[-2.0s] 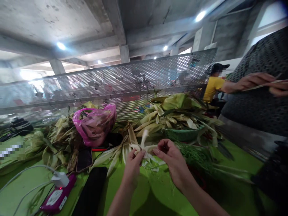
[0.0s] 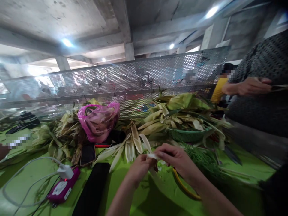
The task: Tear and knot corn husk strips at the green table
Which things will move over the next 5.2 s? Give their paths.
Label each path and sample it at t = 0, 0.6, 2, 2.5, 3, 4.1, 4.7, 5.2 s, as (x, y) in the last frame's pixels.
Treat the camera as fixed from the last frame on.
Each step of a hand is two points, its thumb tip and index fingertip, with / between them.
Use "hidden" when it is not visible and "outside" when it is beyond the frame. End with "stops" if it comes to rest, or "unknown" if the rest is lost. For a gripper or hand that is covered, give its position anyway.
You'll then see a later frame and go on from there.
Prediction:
knotted corn husk strips: (152, 157) (152, 152) (152, 153) (152, 155) (152, 155) (148, 145) (142, 143) (148, 151)
left hand: (155, 160)/(156, 166) (147, 160)/(146, 151) (148, 154)/(148, 153) (149, 157)/(151, 156) (152, 157)/(152, 156) (150, 148)/(146, 146) (142, 144)/(140, 142) (148, 146)/(150, 147)
right hand: (157, 151)/(155, 153) (158, 149)/(158, 153) (159, 149)/(158, 153) (155, 152)/(153, 155) (155, 155)/(146, 151) (152, 156)/(154, 160) (150, 160)/(153, 164) (155, 150)/(155, 156)

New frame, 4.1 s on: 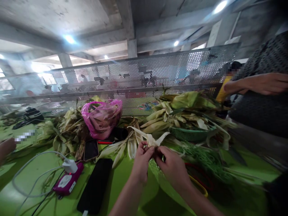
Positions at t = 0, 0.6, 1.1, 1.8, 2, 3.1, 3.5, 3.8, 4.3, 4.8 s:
knotted corn husk strips: (152, 143) (146, 141) (152, 149) (155, 152) (156, 152) (155, 152) (158, 152) (162, 154) (155, 151) (152, 148)
left hand: (154, 146)/(149, 143) (146, 142)/(143, 139) (152, 144)/(154, 145) (155, 146)/(156, 149) (155, 145)/(158, 151) (154, 145)/(157, 149) (161, 151)/(162, 152) (171, 164)/(169, 162) (155, 144)/(158, 154) (153, 145)/(154, 149)
right hand: (155, 154)/(157, 158) (154, 158)/(156, 162) (159, 148)/(159, 154) (159, 146)/(159, 148) (164, 143)/(165, 145) (159, 146)/(159, 149) (163, 142)/(166, 148) (160, 148)/(162, 152) (160, 148)/(159, 151) (162, 146)/(162, 144)

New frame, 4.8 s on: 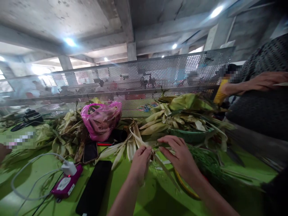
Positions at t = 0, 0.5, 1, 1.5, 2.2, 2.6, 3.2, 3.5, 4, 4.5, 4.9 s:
knotted corn husk strips: (151, 150) (149, 149) (150, 146) (150, 148) (154, 151) (155, 151) (155, 155) (156, 158) (152, 149) (151, 149) (153, 151)
left hand: (151, 146)/(153, 151) (149, 145)/(149, 148) (154, 150)/(153, 148) (149, 146)/(148, 152) (156, 148)/(154, 152) (160, 151)/(161, 151) (163, 157)/(162, 162) (167, 164)/(166, 168) (154, 147)/(157, 151) (149, 146)/(153, 151) (153, 149)/(155, 156)
right hand: (161, 147)/(160, 146) (155, 151)/(157, 157) (154, 153)/(155, 157) (154, 157)/(155, 163) (157, 149)/(159, 154) (157, 147)/(156, 154) (159, 150)/(160, 152) (159, 155)/(157, 157) (158, 149)/(159, 149) (156, 150)/(157, 153) (157, 148)/(154, 150)

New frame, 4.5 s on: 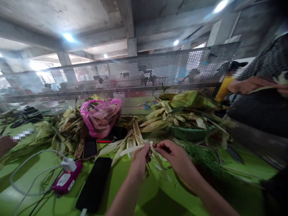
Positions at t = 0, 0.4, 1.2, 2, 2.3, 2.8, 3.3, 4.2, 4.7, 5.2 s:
knotted corn husk strips: (151, 146) (154, 148) (150, 143) (149, 143) (155, 148) (156, 150) (159, 152) (156, 153) (145, 142) (145, 147)
left hand: (150, 143)/(153, 148) (153, 146)/(155, 153) (149, 142)/(154, 142) (148, 140)/(152, 143) (156, 145)/(155, 147) (162, 153)/(159, 156) (164, 156)/(163, 157) (156, 152)/(156, 157) (145, 142)/(146, 144) (151, 148)/(150, 153)
right hand: (157, 147)/(158, 150) (157, 145)/(154, 147) (156, 147)/(156, 148) (160, 143)/(157, 143) (159, 147)/(158, 148) (158, 147)/(157, 148) (158, 147)/(159, 150) (161, 145)/(161, 148) (153, 149)/(154, 154) (152, 161)/(145, 151)

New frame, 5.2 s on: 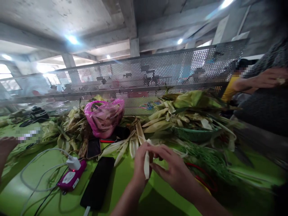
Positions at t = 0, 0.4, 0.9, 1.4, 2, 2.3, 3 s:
knotted corn husk strips: (148, 147) (147, 147) (150, 146) (150, 146) (159, 149) (154, 145) (158, 149)
left hand: (154, 148)/(153, 154) (151, 146)/(152, 147) (153, 144)/(153, 145) (152, 144)/(152, 144) (163, 150)/(162, 153) (153, 144)/(154, 146) (160, 157)/(162, 159)
right hand: (155, 161)/(147, 151) (160, 152)/(157, 151) (161, 152)/(157, 151) (157, 156)/(150, 154) (162, 145)/(164, 152) (160, 145)/(158, 149) (160, 149)/(159, 148)

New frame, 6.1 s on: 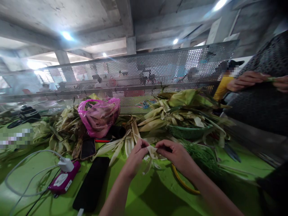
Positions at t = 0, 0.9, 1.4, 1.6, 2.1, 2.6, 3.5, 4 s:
knotted corn husk strips: (152, 151) (152, 155) (154, 155) (154, 157) (146, 142) (149, 141) (150, 144) (150, 146)
left hand: (149, 148)/(149, 149) (151, 153)/(150, 151) (154, 153)/(153, 154) (154, 156)/(154, 153) (146, 143)/(144, 139) (151, 145)/(151, 142) (149, 142)/(149, 142) (151, 143)/(150, 149)
right hand: (156, 149)/(155, 149) (154, 153)/(153, 154) (157, 154)/(152, 151) (155, 155)/(149, 150) (149, 154)/(145, 152) (152, 151)/(150, 153) (156, 148)/(156, 149) (157, 145)/(155, 142)

